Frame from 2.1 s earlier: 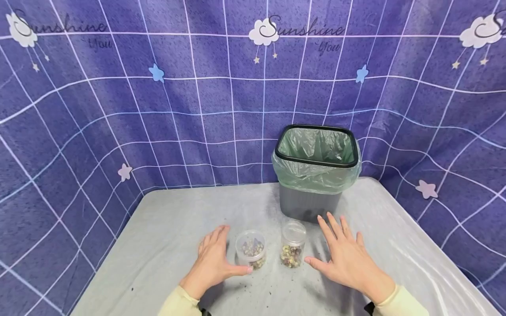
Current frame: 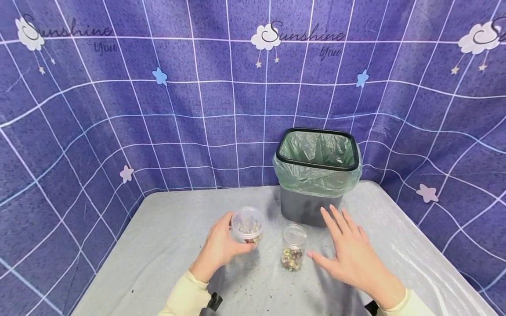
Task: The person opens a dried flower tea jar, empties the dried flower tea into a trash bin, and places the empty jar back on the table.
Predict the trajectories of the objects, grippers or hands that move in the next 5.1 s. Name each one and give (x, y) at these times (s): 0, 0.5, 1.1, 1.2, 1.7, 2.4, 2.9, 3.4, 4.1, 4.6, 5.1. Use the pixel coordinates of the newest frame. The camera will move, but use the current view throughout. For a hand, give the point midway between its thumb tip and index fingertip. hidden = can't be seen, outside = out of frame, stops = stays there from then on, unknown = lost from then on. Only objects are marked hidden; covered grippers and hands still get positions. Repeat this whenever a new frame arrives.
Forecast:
wide clear jar of dried flower tea: (247, 229) (247, 210) (247, 194) (249, 193) (253, 198) (259, 204) (260, 204) (259, 205) stops
round translucent plastic jar lid: (247, 221) (248, 203) (256, 185) (259, 185) (264, 191) (268, 198) (268, 198) (267, 198) (266, 200) stops
left hand: (242, 230) (242, 213) (243, 194) (246, 194) (249, 199) (257, 207) (258, 208) (257, 208) (258, 209) stops
right hand: (309, 231) (300, 215) (275, 193) (271, 190) (260, 187) (258, 194) (258, 195) (255, 195) (255, 197) stops

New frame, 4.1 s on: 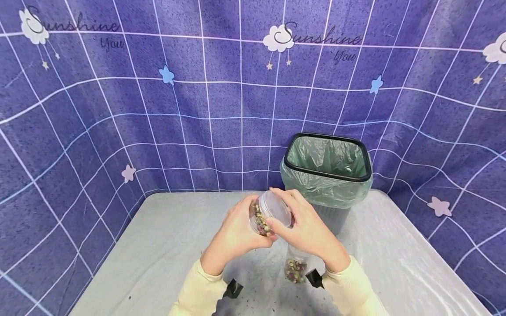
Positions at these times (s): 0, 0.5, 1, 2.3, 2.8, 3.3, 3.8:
right hand: (263, 205) (265, 207) (265, 209) (270, 217) (272, 222) (274, 220) (269, 215)

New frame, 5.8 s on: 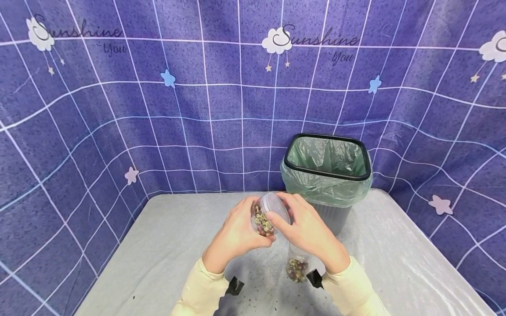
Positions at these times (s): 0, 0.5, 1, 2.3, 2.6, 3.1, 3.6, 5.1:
right hand: (266, 205) (266, 205) (265, 205) (267, 210) (268, 211) (270, 214) (272, 215) (271, 204)

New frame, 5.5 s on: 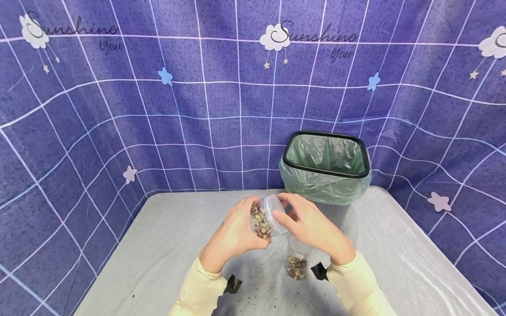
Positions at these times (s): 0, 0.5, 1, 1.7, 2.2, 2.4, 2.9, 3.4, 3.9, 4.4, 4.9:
right hand: (269, 205) (268, 207) (267, 207) (267, 207) (265, 207) (265, 207) (264, 207) (264, 209) (266, 212) (267, 217) (268, 218)

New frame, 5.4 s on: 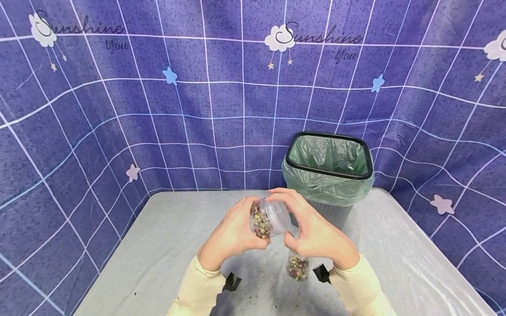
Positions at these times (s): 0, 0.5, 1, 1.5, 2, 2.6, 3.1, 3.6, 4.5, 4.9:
wide clear jar of dried flower tea: (265, 219) (252, 210) (236, 200) (227, 196) (225, 195) (227, 196) (228, 196) (227, 196) (224, 194) (222, 194)
round translucent plastic jar lid: (278, 216) (279, 214) (276, 224) (263, 241) (253, 259) (248, 272) (250, 279) stops
left hand: (260, 222) (248, 214) (232, 204) (223, 200) (221, 199) (223, 199) (224, 199) (223, 199) (220, 198) (218, 197)
right hand: (274, 217) (275, 216) (267, 223) (253, 241) (245, 259) (241, 273) (242, 282) stops

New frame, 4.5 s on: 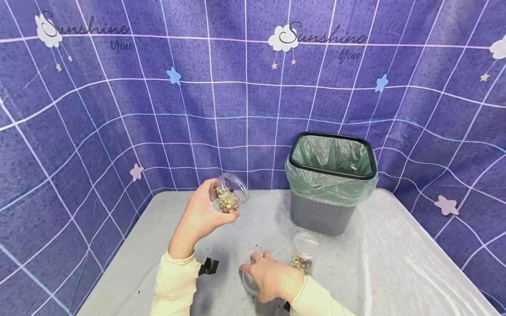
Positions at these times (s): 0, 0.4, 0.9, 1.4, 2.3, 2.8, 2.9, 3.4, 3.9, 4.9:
wide clear jar of dried flower tea: (228, 194) (225, 193) (222, 193) (217, 192) stops
left hand: (224, 198) (222, 197) (218, 196) (214, 195) stops
right hand: (245, 284) (244, 284) (242, 279) (243, 268) (277, 209) (314, 184) (320, 180) (342, 176) (345, 180) (348, 182)

